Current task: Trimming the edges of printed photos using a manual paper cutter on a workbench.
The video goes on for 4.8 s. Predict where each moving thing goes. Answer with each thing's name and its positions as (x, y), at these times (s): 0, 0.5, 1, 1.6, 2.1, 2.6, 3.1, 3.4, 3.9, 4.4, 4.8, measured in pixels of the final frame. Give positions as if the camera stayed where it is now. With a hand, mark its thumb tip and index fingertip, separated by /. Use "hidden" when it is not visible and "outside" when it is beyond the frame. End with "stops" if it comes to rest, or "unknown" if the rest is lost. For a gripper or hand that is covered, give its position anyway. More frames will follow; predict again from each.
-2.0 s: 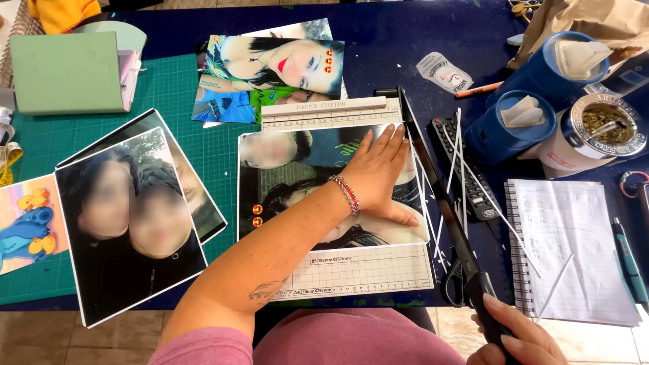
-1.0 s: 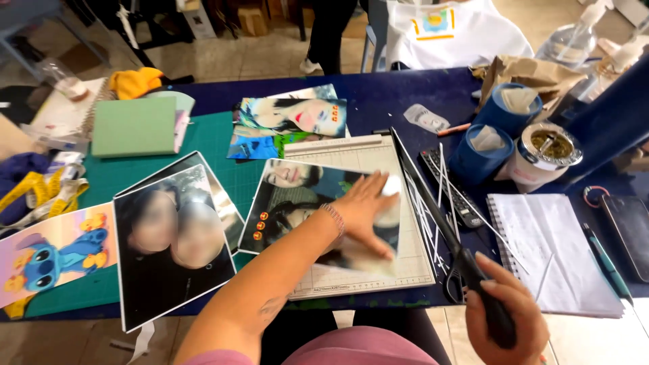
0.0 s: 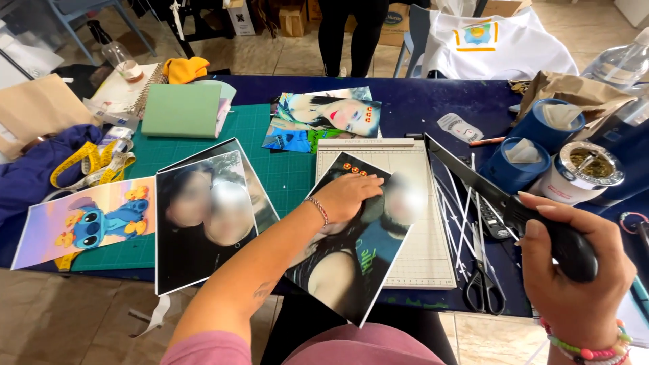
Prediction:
printed photo of couple with emoji stickers: (348, 235) (346, 204) (351, 198) (366, 198) (374, 188) (376, 187) stops
paper cutter blade arm with black handle: (502, 203) (505, 195) (511, 195) (503, 207) (485, 216) (476, 226) stops
left hand: (357, 196)/(381, 193) (372, 222)/(394, 212) (505, 245)/(501, 221) (424, 230)/(411, 174) (436, 229)/(424, 176) unknown
right hand: (535, 217)/(550, 212) (536, 207)/(548, 203) (540, 213)/(556, 207) (532, 233)/(543, 226) (513, 267)/(523, 255) (504, 283)/(508, 275) (502, 282)/(508, 273) (502, 285)/(508, 275) (500, 287)/(508, 279) stops

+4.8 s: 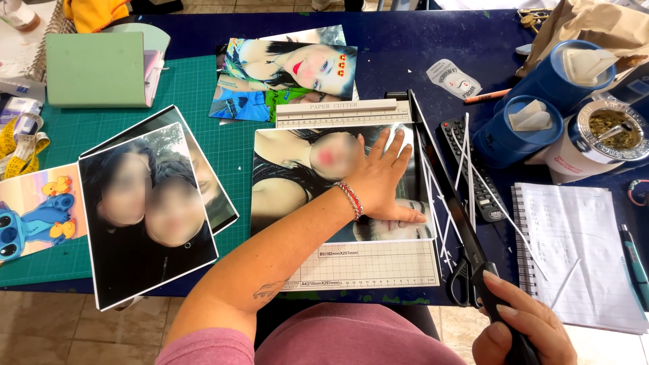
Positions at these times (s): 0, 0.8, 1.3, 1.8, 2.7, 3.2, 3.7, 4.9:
printed photo of couple with emoji stickers: (342, 184) (342, 186) (326, 218) (304, 237) (344, 234) (365, 216) (367, 205) (363, 203)
paper cutter blade arm with black handle: (467, 234) (437, 235) (463, 246) (525, 183) (546, 137) (557, 121) (556, 120) (511, 197)
left hand: (424, 222)/(408, 147) (424, 226)/(415, 151) (419, 220)/(401, 146) (330, 169)/(298, 138) (398, 221)/(392, 146) (424, 215)/(413, 131) stops
right hand: (497, 317)/(506, 308) (455, 324)/(459, 329) (490, 316)/(499, 318) (606, 158)/(607, 175) (648, 62)/(634, 100) outside/(640, 74) outside/(633, 76) (594, 211)/(573, 219)

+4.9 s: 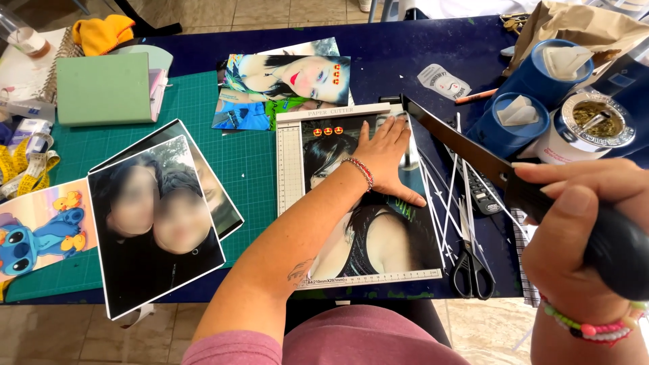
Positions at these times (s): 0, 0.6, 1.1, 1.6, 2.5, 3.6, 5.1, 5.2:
paper cutter blade arm with black handle: (504, 177) (524, 132) (526, 129) (526, 128) (514, 163) (476, 224) stops
right hand: (580, 182)/(563, 194) (614, 89)/(582, 115) (617, 82)/(589, 107) (619, 79)/(588, 107) (593, 149)/(573, 162) (521, 282)/(520, 279) (521, 289)/(522, 280) (521, 289)/(524, 280)

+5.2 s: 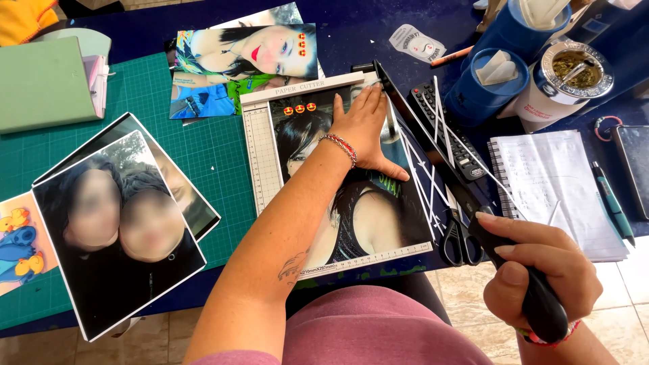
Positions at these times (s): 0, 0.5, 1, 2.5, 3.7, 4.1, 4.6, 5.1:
printed photo of couple with emoji stickers: (345, 176) (345, 176) (342, 178) (345, 178) (300, 225) (281, 187) (314, 232) (336, 219)
paper cutter blade arm with black handle: (461, 195) (463, 194) (464, 203) (466, 219) (518, 196) (549, 142) (565, 131) (542, 112)
left hand: (407, 185)/(384, 95) (406, 185)/(384, 94) (402, 180)/(387, 96) (404, 182)/(382, 97) (360, 188)/(333, 141) (277, 192)/(294, 166) (321, 228)/(334, 193) (399, 176)/(399, 151)
right hand: (513, 261)/(514, 250) (514, 259)/(513, 251) (509, 258)/(499, 255) (492, 269)/(513, 272) (516, 233)/(558, 196) (525, 144)/(588, 86) (535, 141)/(609, 78) (554, 116)/outside

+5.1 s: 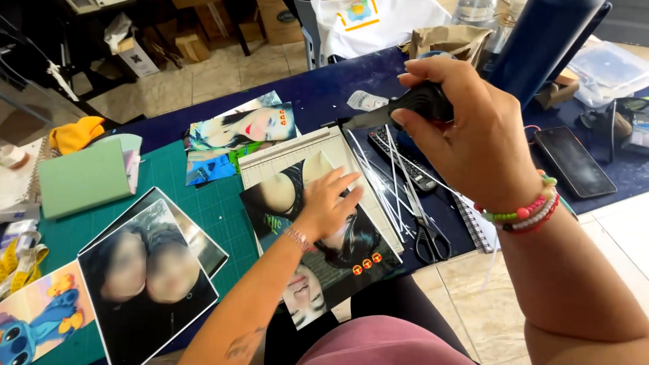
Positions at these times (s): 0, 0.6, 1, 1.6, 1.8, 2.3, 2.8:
printed photo of couple with emoji stickers: (319, 235) (318, 237) (323, 222) (323, 208) stops
paper cutter blade arm with black handle: (390, 112) (387, 112) (380, 100) (369, 44) (367, 38) (371, 48) (373, 50)
left hand: (359, 189)/(362, 175) (398, 191)/(397, 166) (354, 209)/(333, 157) (361, 190)/(341, 142) (370, 190)/(343, 141) stops
right hand: (402, 114)/(416, 69) (400, 113)/(411, 69) (392, 91)/(419, 36) (374, 6)/outside (375, 6)/outside (377, 18)/outside (379, 19)/outside

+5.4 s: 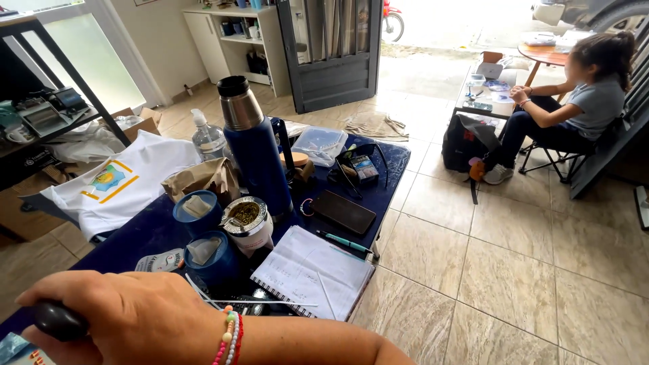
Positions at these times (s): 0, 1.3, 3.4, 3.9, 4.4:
paper cutter blade arm with black handle: (56, 322) outside outside outside outside
left hand: outside/(117, 315) outside/(127, 339) outside outside outside
right hand: (32, 341)/(23, 295) outside outside unknown

